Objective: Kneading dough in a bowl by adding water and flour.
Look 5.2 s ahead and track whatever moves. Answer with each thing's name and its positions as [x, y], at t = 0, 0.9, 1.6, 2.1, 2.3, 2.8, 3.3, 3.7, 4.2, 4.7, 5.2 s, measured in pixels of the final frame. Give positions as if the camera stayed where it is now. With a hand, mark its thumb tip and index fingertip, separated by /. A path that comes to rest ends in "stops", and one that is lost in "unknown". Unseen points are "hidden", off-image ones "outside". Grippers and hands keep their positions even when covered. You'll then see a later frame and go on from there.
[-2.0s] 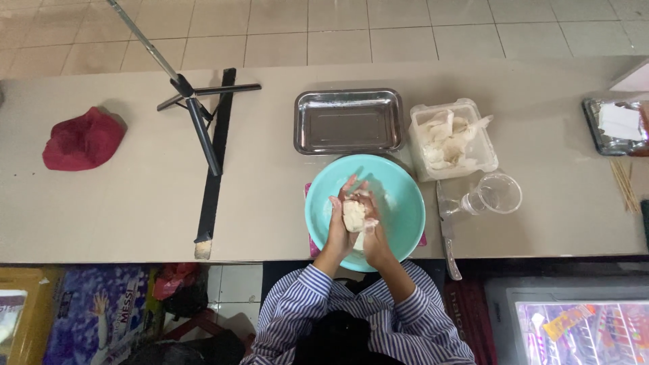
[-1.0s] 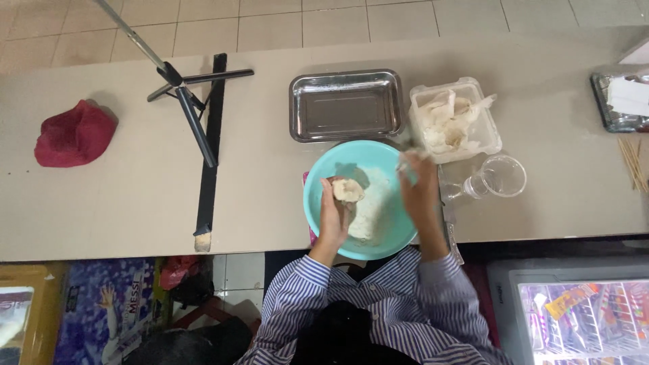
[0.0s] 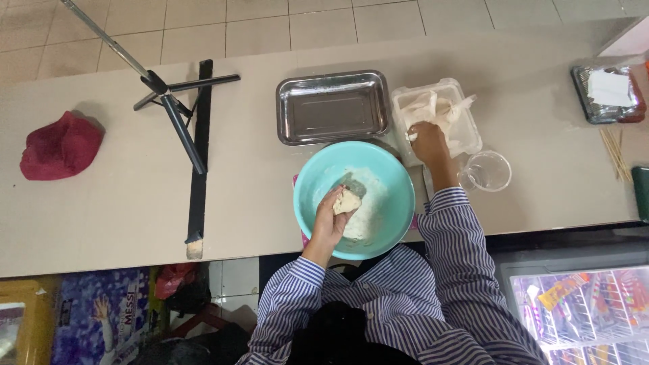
left hand: [337, 190]/[343, 185] [337, 187]/[355, 189] [341, 195]/[351, 186] [343, 186]/[349, 173] [342, 185]/[353, 178] [334, 180]/[346, 187] [336, 178]/[347, 188] [342, 188]/[335, 173] [347, 187]/[357, 178] [345, 187]/[347, 177] [356, 190]/[352, 180]
right hand: [415, 140]/[409, 132] [434, 126]/[421, 123] [353, 206]/[338, 194] [359, 204]/[363, 184] [352, 207]/[360, 184] [371, 204]/[373, 194] [376, 201]/[384, 181] [379, 199]/[379, 184] [370, 199]/[370, 182] [371, 195]/[376, 187] [374, 194]/[374, 189]

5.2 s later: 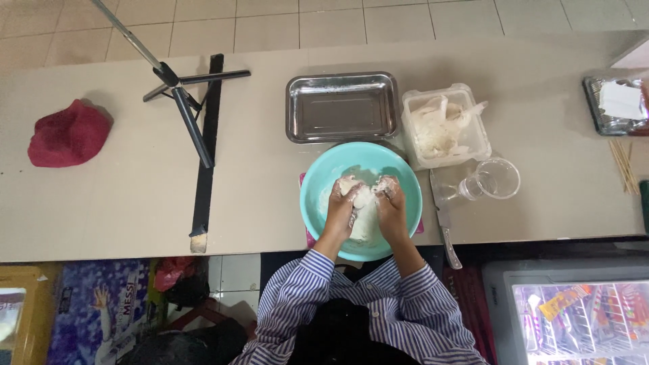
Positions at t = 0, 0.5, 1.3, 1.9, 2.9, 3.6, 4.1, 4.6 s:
small white dough ball: [354, 191] [355, 189] [368, 197] [358, 205] [365, 201] [359, 208] [359, 211] [370, 195]
left hand: [359, 188]/[355, 178] [352, 187]/[349, 177] [345, 186]/[357, 179] [344, 185]/[362, 190] [370, 195]/[366, 183] [338, 181]/[348, 189] [343, 186]/[350, 200] [368, 191]/[369, 175]
right hand: [376, 193]/[376, 187] [368, 196]/[364, 183] [373, 201]/[371, 187] [359, 208]/[367, 181] [375, 212]/[372, 193] [367, 218]/[364, 204] [359, 221]/[363, 205] [372, 201]/[370, 177]

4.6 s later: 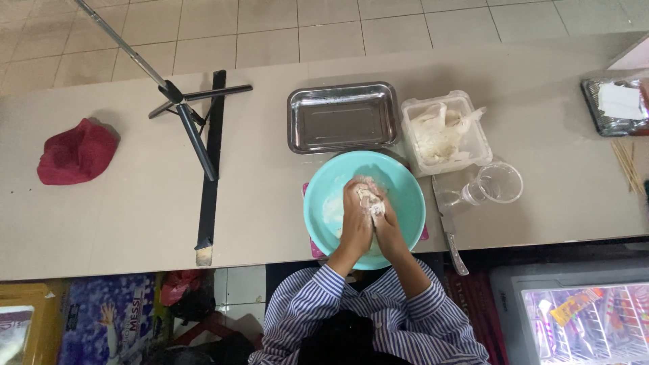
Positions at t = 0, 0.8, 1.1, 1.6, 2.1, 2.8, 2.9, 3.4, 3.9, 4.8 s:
small white dough ball: [368, 201] [373, 210] [372, 214] [366, 212] [373, 213] [380, 213] [375, 215] [374, 206] [369, 216] [375, 211]
left hand: [366, 197]/[367, 181] [346, 196]/[373, 192] [353, 198]/[370, 184] [368, 205]/[373, 203] [382, 216]/[376, 201] [345, 197]/[377, 193] [345, 197]/[379, 194] [373, 202]/[377, 195] [380, 213]/[381, 206] [369, 206]/[370, 195]
right hand: [371, 207]/[368, 184] [383, 204]/[378, 191] [376, 206]/[371, 189] [375, 210]/[375, 190] [383, 198]/[363, 196] [371, 209]/[373, 201] [373, 212]/[374, 200] [380, 203]/[379, 189] [378, 208]/[365, 208] [365, 212]/[362, 204]

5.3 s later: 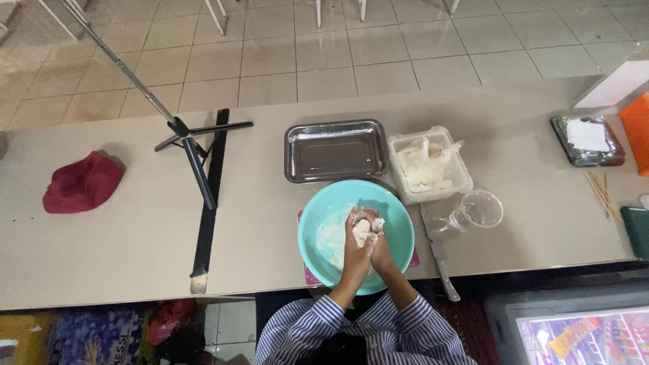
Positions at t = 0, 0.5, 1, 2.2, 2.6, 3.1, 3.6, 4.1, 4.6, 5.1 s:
small white dough ball: [362, 231] [344, 231] [354, 232] [348, 225] [351, 227] [363, 232] [367, 233] [368, 240] [363, 238] [358, 246]
left hand: [374, 232]/[357, 210] [358, 223]/[353, 220] [370, 226]/[367, 228] [365, 227]/[347, 213] [357, 234]/[348, 216] [364, 245]/[349, 213] [363, 246]/[357, 224] [370, 256]/[360, 228] [366, 246]/[356, 227] [373, 260]/[361, 231]
right hand: [368, 230]/[360, 224] [370, 228]/[357, 223] [381, 228]/[373, 222] [376, 237]/[374, 227] [384, 239]/[373, 225] [366, 242]/[363, 220] [371, 243]/[370, 222] [372, 242]/[367, 231] [373, 237]/[364, 225] [368, 236]/[364, 230]

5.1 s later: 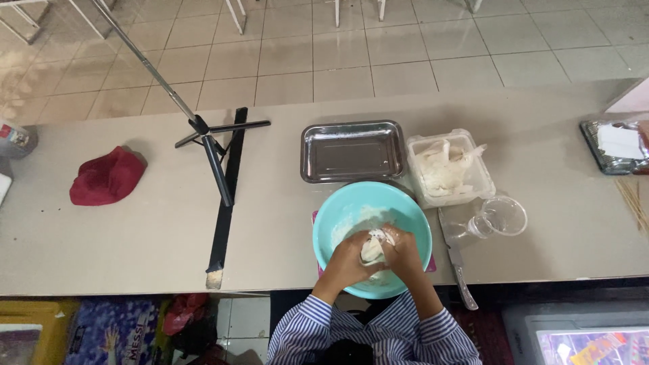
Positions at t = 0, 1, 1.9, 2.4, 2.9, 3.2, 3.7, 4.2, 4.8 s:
small white dough ball: [372, 249] [370, 243] [355, 230] [361, 233] [368, 237] [367, 237] [353, 237] [373, 239] [356, 234]
left hand: [387, 265]/[375, 235] [378, 246]/[376, 235] [367, 230]/[354, 219] [370, 244]/[365, 225] [348, 218]/[377, 214] [359, 218]/[375, 209] [340, 218]/[353, 242] [386, 234]/[382, 226] [370, 232]/[365, 217]
right hand: [382, 239]/[378, 233] [386, 243]/[383, 236] [401, 228]/[399, 225] [397, 229]/[387, 227] [377, 246]/[369, 234] [376, 249]/[369, 225] [377, 247]/[376, 232] [378, 239]/[373, 229] [393, 232]/[388, 236]

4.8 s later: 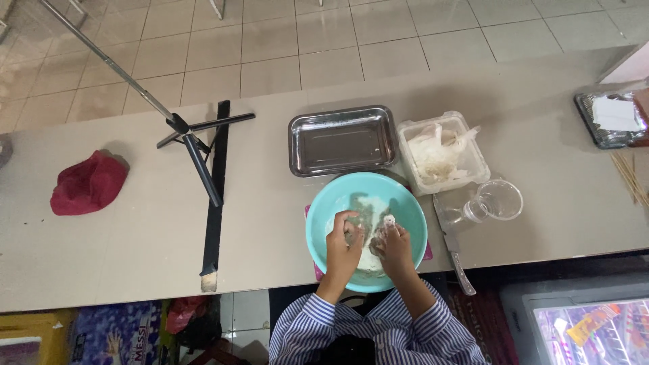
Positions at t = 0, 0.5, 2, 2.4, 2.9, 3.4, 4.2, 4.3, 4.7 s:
small white dough ball: [348, 231] [366, 230] [358, 219] [357, 221] [353, 223] [327, 214] [370, 229] hidden hidden
left hand: [362, 229]/[357, 213] [353, 217]/[370, 215] [357, 215]/[359, 206] [365, 223]/[365, 212] [368, 226]/[361, 218] [343, 214]/[334, 204] [357, 216]/[377, 208] [359, 225]/[376, 219] [331, 215]/[356, 198]
right hand: [387, 223]/[382, 228] [385, 229]/[373, 221] [376, 240]/[372, 216] [383, 236]/[377, 222] [378, 238]/[374, 226] [391, 230]/[391, 221] [373, 229]/[368, 214] [371, 222]/[364, 204] [362, 240]/[353, 212]

